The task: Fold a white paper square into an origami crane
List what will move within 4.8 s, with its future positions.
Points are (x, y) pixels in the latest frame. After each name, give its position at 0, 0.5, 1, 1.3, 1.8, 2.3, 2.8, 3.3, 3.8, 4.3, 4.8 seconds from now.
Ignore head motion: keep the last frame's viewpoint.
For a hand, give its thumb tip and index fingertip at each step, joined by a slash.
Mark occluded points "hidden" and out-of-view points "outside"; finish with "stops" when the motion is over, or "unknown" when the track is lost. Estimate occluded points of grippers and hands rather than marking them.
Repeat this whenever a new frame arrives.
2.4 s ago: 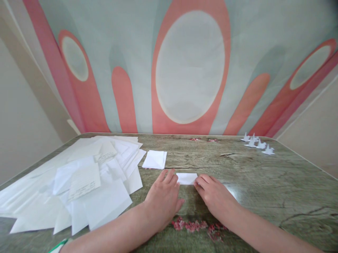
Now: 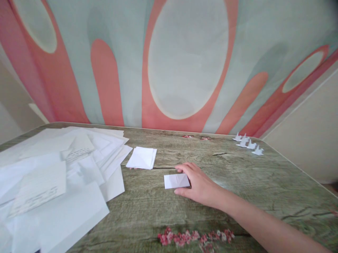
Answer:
folded white origami paper: (176, 181) (186, 175) (187, 177) (189, 182) (187, 183) (187, 185) (188, 182) stops
right hand: (179, 192)/(176, 170) (183, 178)/(189, 186) (203, 174)/(197, 170) (201, 178)/(198, 172) (199, 178)/(197, 174) (197, 176)/(195, 173) (202, 173)/(199, 171) (200, 178)/(197, 173) (201, 179)/(196, 173) (198, 181)/(194, 176) (196, 184)/(190, 180)

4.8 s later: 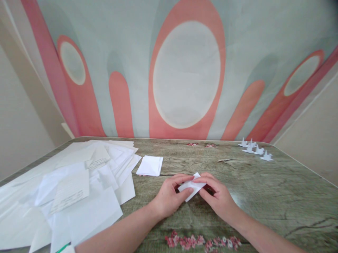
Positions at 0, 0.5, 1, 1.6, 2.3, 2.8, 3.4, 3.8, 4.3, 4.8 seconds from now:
folded white origami paper: (192, 187) (194, 188) (193, 192) (193, 192) (192, 194) (191, 195) (193, 188) (197, 180) stops
left hand: (194, 191)/(197, 179) (194, 190)/(196, 179) (195, 190)/(194, 186) (194, 186)/(192, 190) (191, 184)/(191, 184) (191, 185)/(193, 186) (189, 182)/(190, 181) (188, 182)/(190, 179) stops
right hand: (200, 190)/(194, 185) (200, 188)/(195, 184) (200, 189)/(196, 188) (200, 190)/(198, 193) (198, 188)/(196, 181) (197, 189)/(197, 196) (199, 186)/(201, 195) (203, 182)/(203, 189) (202, 184)/(201, 191) (202, 185)/(201, 192)

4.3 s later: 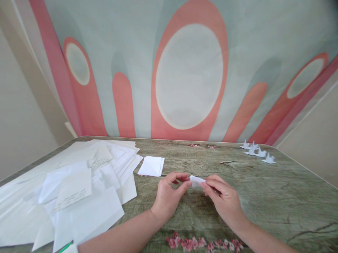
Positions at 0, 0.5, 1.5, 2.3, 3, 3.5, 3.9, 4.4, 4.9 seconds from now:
folded white origami paper: (196, 181) (197, 181) (194, 185) (196, 187) (198, 211) (198, 209) (199, 206) (195, 202) (196, 210)
left hand: (189, 183)/(189, 179) (189, 184)/(190, 179) (191, 184)/(189, 184) (192, 187)/(193, 189) (197, 204)/(199, 206) (196, 200)/(193, 196) (197, 201)/(196, 198) (193, 193)/(191, 199) (196, 198)/(193, 203)
right hand: (204, 186)/(203, 192) (204, 186)/(203, 193) (201, 189)/(196, 191) (201, 191)/(192, 189) (202, 207)/(199, 212) (201, 204)/(201, 211) (198, 207)/(205, 216) (194, 209)/(202, 222) (199, 203)/(201, 214)

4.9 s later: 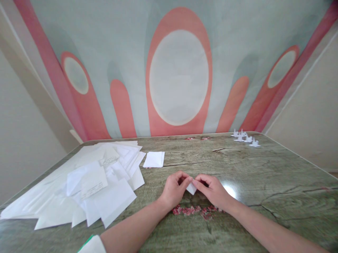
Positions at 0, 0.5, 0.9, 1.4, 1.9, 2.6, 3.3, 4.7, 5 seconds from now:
folded white origami paper: (192, 187) (193, 183) (193, 184) (193, 181) (194, 184) (193, 181) (191, 177) (193, 182) (191, 178)
left hand: (191, 178)/(190, 183) (191, 178)/(190, 182) (191, 178)/(190, 182) (191, 177)/(189, 184) (192, 179)/(190, 185) (192, 181)/(190, 177) (187, 177)/(191, 174) (191, 180)/(191, 183) (190, 177)/(189, 180)
right hand: (194, 182)/(197, 190) (191, 187)/(196, 194) (192, 188)/(196, 196) (195, 178)/(196, 187) (197, 176)/(195, 179) (197, 177)/(197, 175) (199, 185)/(192, 178) (197, 178)/(195, 181) (194, 182)/(197, 188)

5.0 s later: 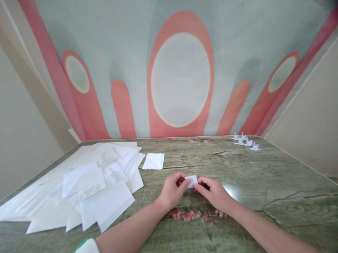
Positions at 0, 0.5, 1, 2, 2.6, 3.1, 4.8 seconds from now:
left hand: (190, 180)/(189, 183) (191, 183)/(188, 188) (189, 179)/(189, 184) (188, 180)/(189, 172) (188, 186)/(192, 182) (190, 191)/(193, 181) (191, 191)/(195, 185)
right hand: (195, 185)/(198, 192) (196, 184)/(198, 191) (194, 184)/(194, 185) (199, 178)/(199, 178) (197, 182)/(195, 183) (196, 183)/(194, 185) unknown

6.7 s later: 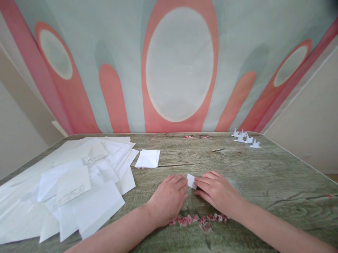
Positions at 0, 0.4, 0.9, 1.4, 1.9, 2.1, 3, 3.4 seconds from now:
left hand: (188, 197)/(191, 186) (187, 195)/(191, 188) (186, 194)/(190, 191) (187, 190)/(191, 187) (188, 184)/(189, 185) stops
right hand: (197, 191)/(195, 188) (196, 188)/(195, 188) (197, 188)/(194, 188) (199, 186)/(196, 188) (198, 182)/(197, 186) (198, 185)/(196, 185) (197, 181)/(198, 185) (197, 183)/(196, 186)

